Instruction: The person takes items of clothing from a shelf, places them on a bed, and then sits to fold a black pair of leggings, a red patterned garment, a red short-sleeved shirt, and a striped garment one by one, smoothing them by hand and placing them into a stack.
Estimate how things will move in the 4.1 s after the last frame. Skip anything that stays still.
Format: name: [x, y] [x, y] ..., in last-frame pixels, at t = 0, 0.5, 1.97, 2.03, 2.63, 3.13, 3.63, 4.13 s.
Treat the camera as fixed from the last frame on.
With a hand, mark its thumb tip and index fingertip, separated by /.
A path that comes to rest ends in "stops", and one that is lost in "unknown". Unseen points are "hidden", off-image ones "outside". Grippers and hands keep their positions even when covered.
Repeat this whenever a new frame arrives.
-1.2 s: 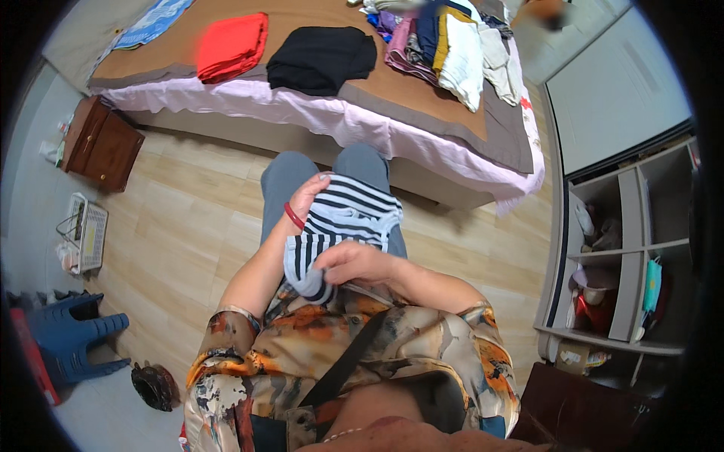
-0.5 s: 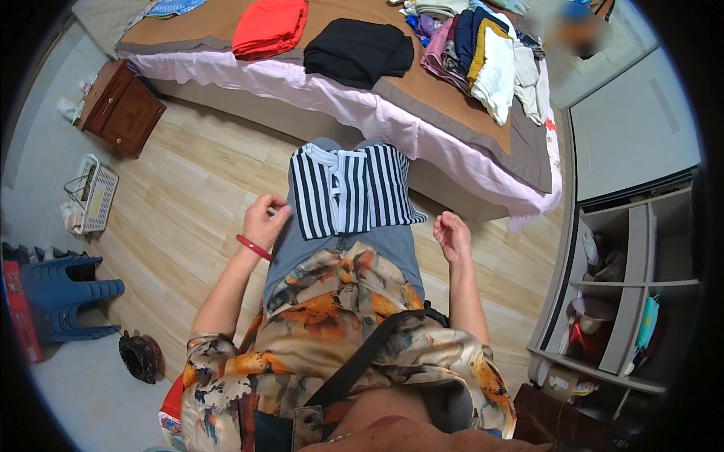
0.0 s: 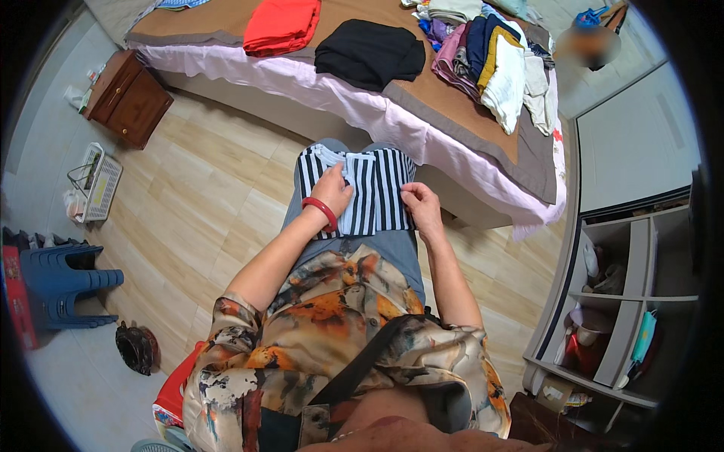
black and white striped top: [356, 193] [355, 196] outside outside [189, 57] [341, 213] [347, 204] [346, 206]
left hand: [350, 187]/[341, 164] [350, 198]/[347, 189] unknown
right hand: [402, 194]/[401, 190] [372, 182]/[354, 164] unknown

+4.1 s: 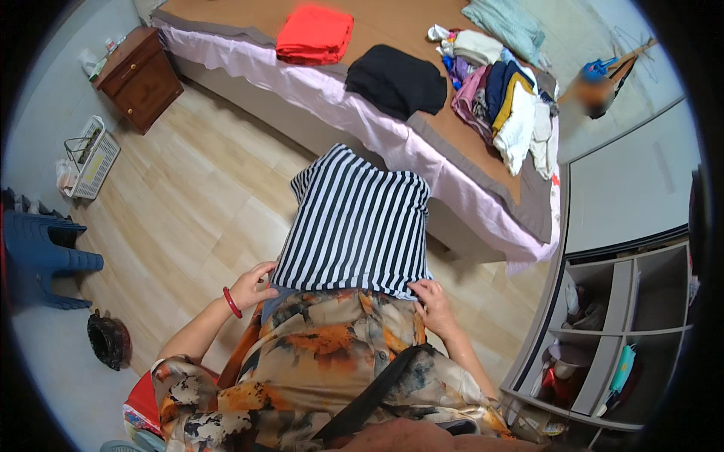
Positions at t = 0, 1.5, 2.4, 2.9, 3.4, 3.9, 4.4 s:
black and white striped top: [359, 228] [362, 242] [359, 214] [356, 215] [369, 220] [362, 220] [341, 218]
left hand: [277, 294]/[277, 265] [248, 280]/[253, 271] [291, 195]/[288, 195] [280, 197]/[294, 202] [258, 187]/[271, 181] [255, 195]/[270, 188] [256, 196]/[271, 189]
right hand: [413, 305]/[411, 289] [464, 314]/[464, 306] [442, 243]/[444, 239] [424, 253]/[410, 255] [474, 257]/[468, 246] [472, 234]/[468, 216] [366, 233]/[371, 212]

